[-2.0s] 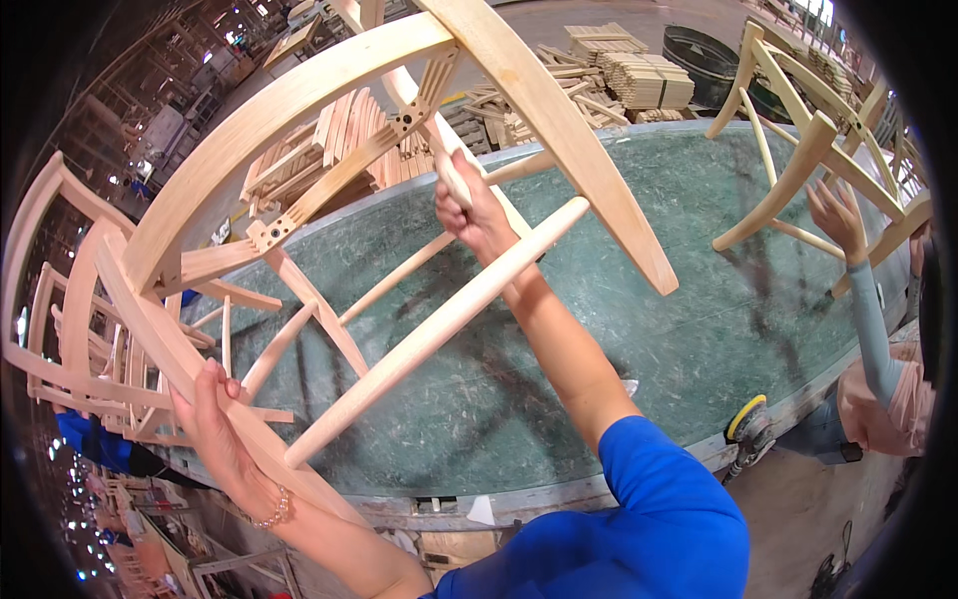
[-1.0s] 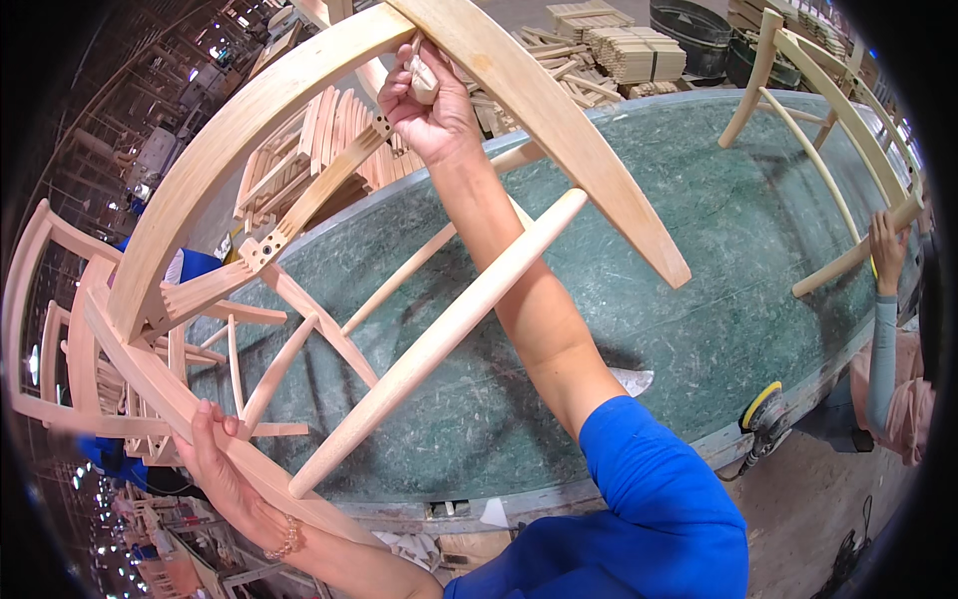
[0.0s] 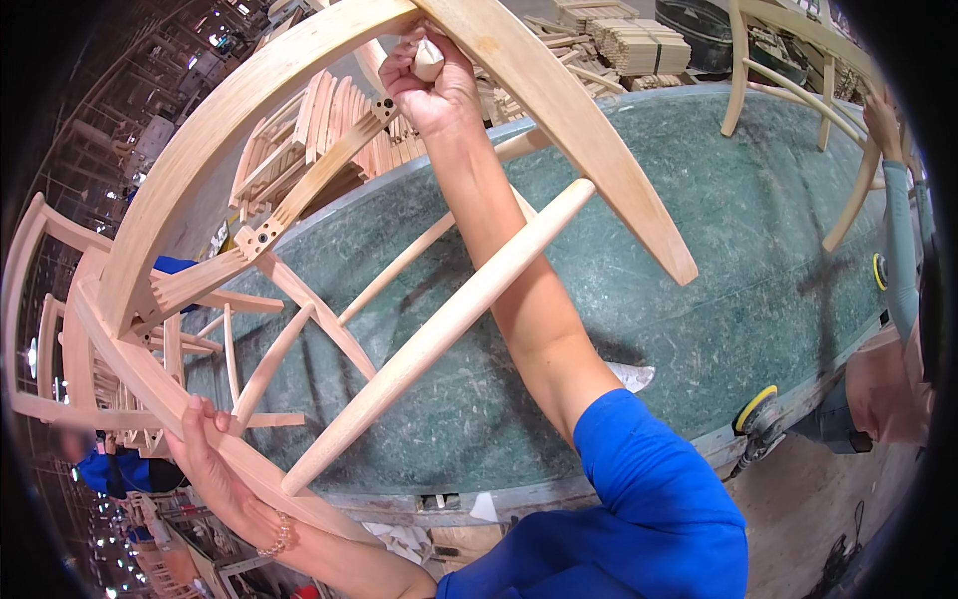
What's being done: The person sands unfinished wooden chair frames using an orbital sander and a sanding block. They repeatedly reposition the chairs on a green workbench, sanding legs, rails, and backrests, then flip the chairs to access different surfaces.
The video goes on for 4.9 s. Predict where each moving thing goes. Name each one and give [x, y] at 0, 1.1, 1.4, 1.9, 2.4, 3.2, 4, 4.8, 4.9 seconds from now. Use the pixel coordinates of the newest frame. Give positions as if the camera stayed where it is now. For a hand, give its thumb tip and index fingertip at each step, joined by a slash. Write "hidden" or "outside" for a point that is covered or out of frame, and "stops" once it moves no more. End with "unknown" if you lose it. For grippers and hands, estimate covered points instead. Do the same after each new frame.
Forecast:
unfinished wooden chair frame: [352, 214] [349, 214] [355, 211] [350, 216] [342, 226] [391, 331] [278, 348] [469, 288] [477, 286]
small beige wadded cloth: [428, 60] [423, 101] [423, 93] [432, 106] [421, 103] hidden [527, 502] stops
left hand: [188, 395]/[182, 393] [187, 392]/[182, 388] [187, 392]/[183, 389] [187, 391]/[184, 386] [186, 386]/[180, 381] [180, 358]/[187, 357] [214, 408]/[201, 394] [359, 481]/[343, 437] [359, 442]/[338, 421]
right hand: [430, 23]/[423, 24] [416, 100]/[422, 26] [418, 90]/[426, 16] [430, 104]/[429, 24] [418, 102]/[420, 23] [548, 436]/[539, 394] [533, 459]/[541, 447] [561, 560]/[555, 518] [621, 540]/[630, 501]

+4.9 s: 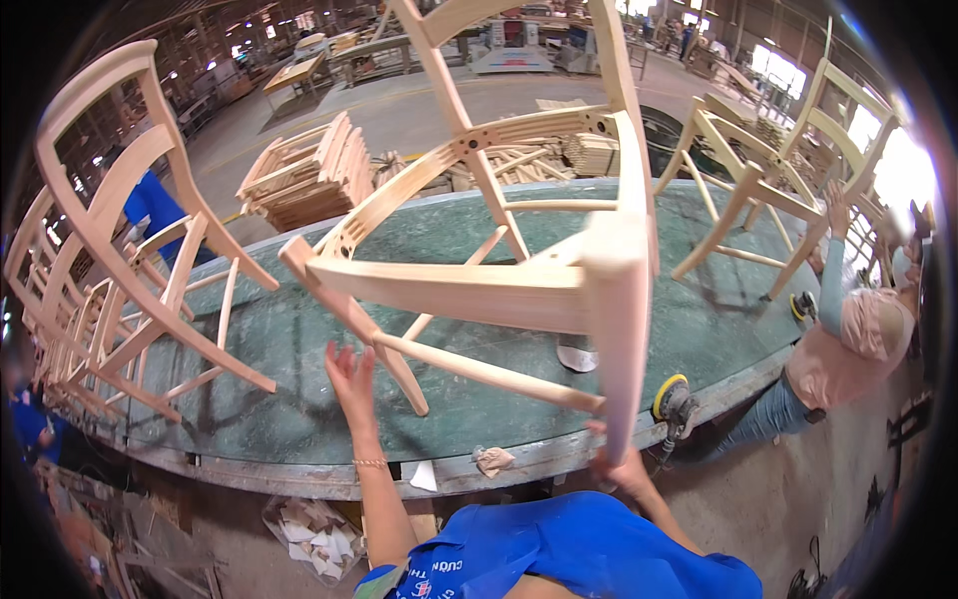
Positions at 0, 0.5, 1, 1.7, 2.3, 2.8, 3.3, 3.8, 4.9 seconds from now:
unfinished wooden chair frame: [479, 247] [526, 247] [437, 229] [424, 169] [395, 191] [429, 201] [414, 208] [400, 191] [515, 221]
left hand: [364, 346]/[339, 340] [331, 384]/[325, 371] [261, 356]/[262, 357] [343, 385]/[331, 375] [364, 404]/[347, 392] [347, 436]/[330, 418] [339, 423]/[328, 403] [336, 410]/[336, 397] [431, 349]/[397, 330]
right hand: [586, 469]/[586, 438] [653, 455]/[659, 443] [605, 344]/[605, 350] [601, 247]/[607, 252] [611, 265]/[612, 267] [594, 356]/[596, 351] [586, 363]/[587, 357] [595, 361]/[599, 345] [643, 392]/[654, 368]

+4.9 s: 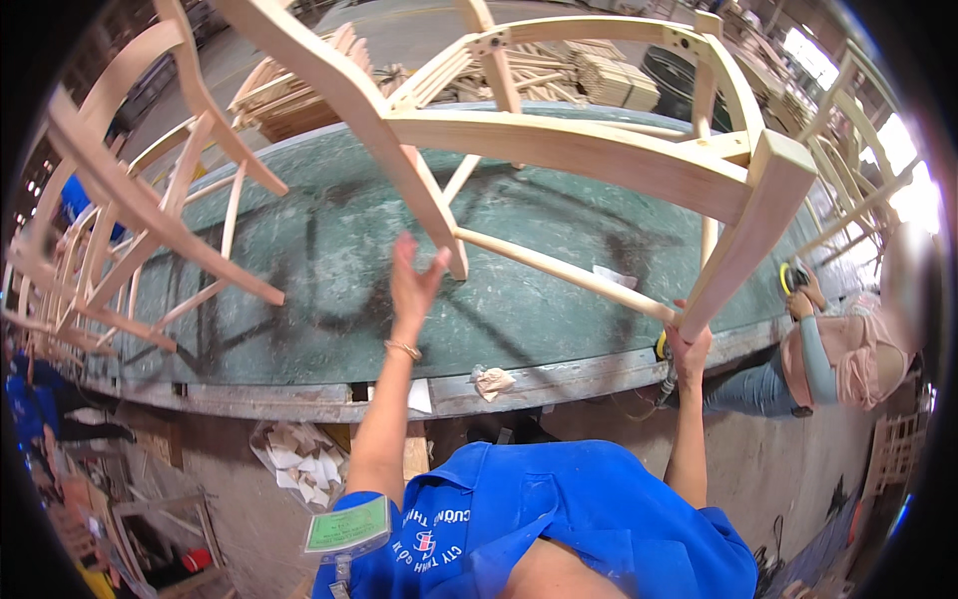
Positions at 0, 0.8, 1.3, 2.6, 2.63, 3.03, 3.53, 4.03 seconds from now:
unfinished wooden chair frame: [554, 135] [628, 136] [620, 138] [626, 83] [623, 83] [631, 88] [632, 108] [717, 165]
white folded sandpaper disc: [614, 279] [614, 279] [618, 274] [680, 165] [679, 165] [699, 168] [718, 254] [752, 301]
left hand: [453, 255]/[417, 234] [509, 116]/[492, 121] [513, 65]/[506, 88] [522, 50]/[513, 69] [519, 50]/[511, 69] [521, 59]/[512, 78] [524, 135]/[514, 147] [664, 264]/[653, 242]
right hand: [662, 326]/[675, 305] [755, 287]/[733, 293] [620, 295]/[621, 267] [622, 168]/[611, 135] [626, 167]/[618, 134] [676, 189]/[678, 159] [695, 272]/[708, 249] [735, 318]/[752, 298]

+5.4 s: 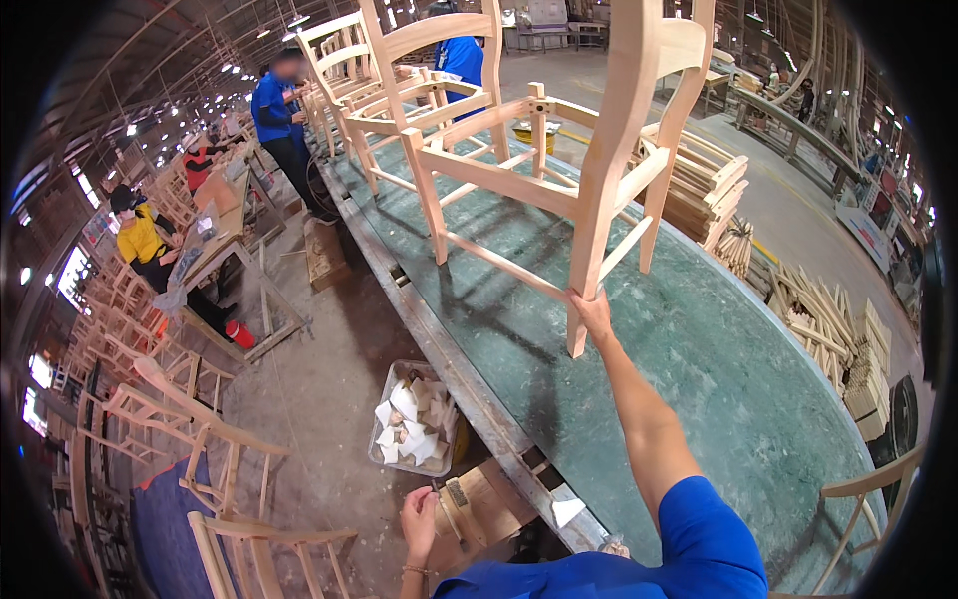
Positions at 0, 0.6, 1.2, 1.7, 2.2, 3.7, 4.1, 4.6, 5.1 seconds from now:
unfinished wooden chair frame: [546, 165] [680, 314] [744, 336] [742, 291] [734, 278] [742, 283] [760, 343] [766, 381] [677, 268]
white folded sandpaper disc: hidden hidden [851, 470] [684, 363] [785, 378] [690, 350] hidden hidden hidden
left hand: [432, 494]/[429, 488] [491, 398]/[473, 342] [612, 319]/[595, 291] [640, 200]/[615, 213] [637, 176]/[613, 196] [649, 190]/[627, 200] [617, 319]/[593, 304] [578, 369]/[554, 333] [482, 200]/[475, 166]
right hand: [564, 289]/[587, 283] [759, 467]/[752, 443] [858, 479]/[857, 453] [681, 401]/[700, 369] [771, 391]/[786, 365] [671, 364]/[694, 338] [723, 576]/[737, 562] [777, 529]/[775, 508] outside

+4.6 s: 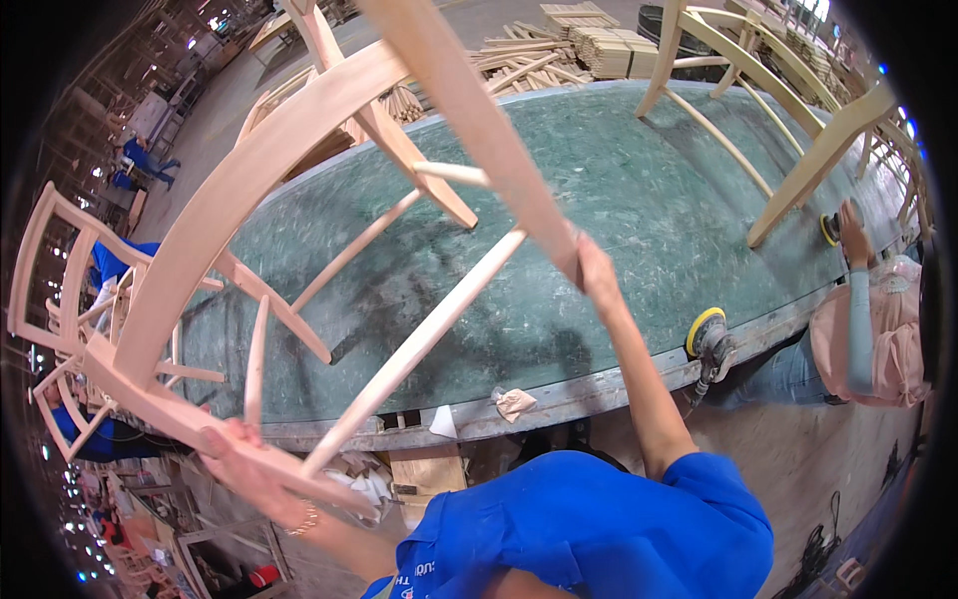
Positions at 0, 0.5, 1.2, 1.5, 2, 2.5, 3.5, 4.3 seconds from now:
unfinished wooden chair frame: [322, 232] [281, 224] [301, 234] [326, 254] [354, 259] [358, 250] [374, 257] [343, 233]
orbital sander with yellow pad: [711, 338] [711, 338] [705, 336] [604, 286] [442, 240] [456, 173] [475, 201] [489, 277]
left hand: [200, 426]/[207, 408] [137, 395]/[125, 380] [133, 343]/[146, 352] [144, 306]/[152, 316] [138, 312]/[145, 311] [144, 393]/[149, 381] [133, 382]/[136, 371] [175, 423]/[179, 424]
right hand: [582, 237]/[564, 225] [661, 356]/[663, 332] [700, 348]/[728, 327] [612, 300]/[629, 262] [445, 245]/[441, 215] [461, 188]/[453, 159] [484, 201]/[495, 167] [502, 294]/[487, 264]

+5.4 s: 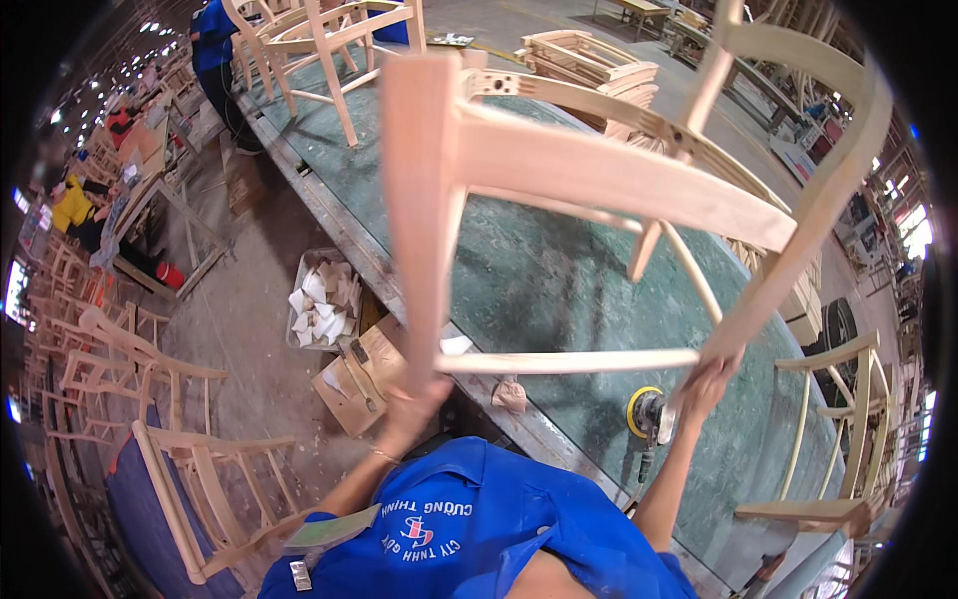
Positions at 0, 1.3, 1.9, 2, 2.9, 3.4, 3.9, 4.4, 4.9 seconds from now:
unfinished wooden chair frame: [599, 210] [785, 254] [760, 290] [766, 285] [717, 222] [698, 191] [705, 178] [707, 184] [696, 180]
white folded sandpaper disc: hidden hidden hidden hidden hidden [728, 292] [754, 294] [784, 322] [753, 289]
left hand: [450, 382]/[436, 371] [745, 320]/[736, 291] [679, 252]/[665, 225] [677, 253]/[668, 233] [624, 157]/[604, 141] [630, 123]/[612, 109] [630, 114]/[613, 102] [639, 114]/[625, 104] [629, 109]/[615, 102]
right hand: [722, 357]/[745, 343] [614, 368]/[664, 353] [690, 485]/[702, 484] [701, 489]/[711, 487] [797, 403]/[795, 391] [705, 293]/[730, 287] [726, 299]/[745, 291] [767, 310]/[787, 311] [741, 293]/[756, 283]

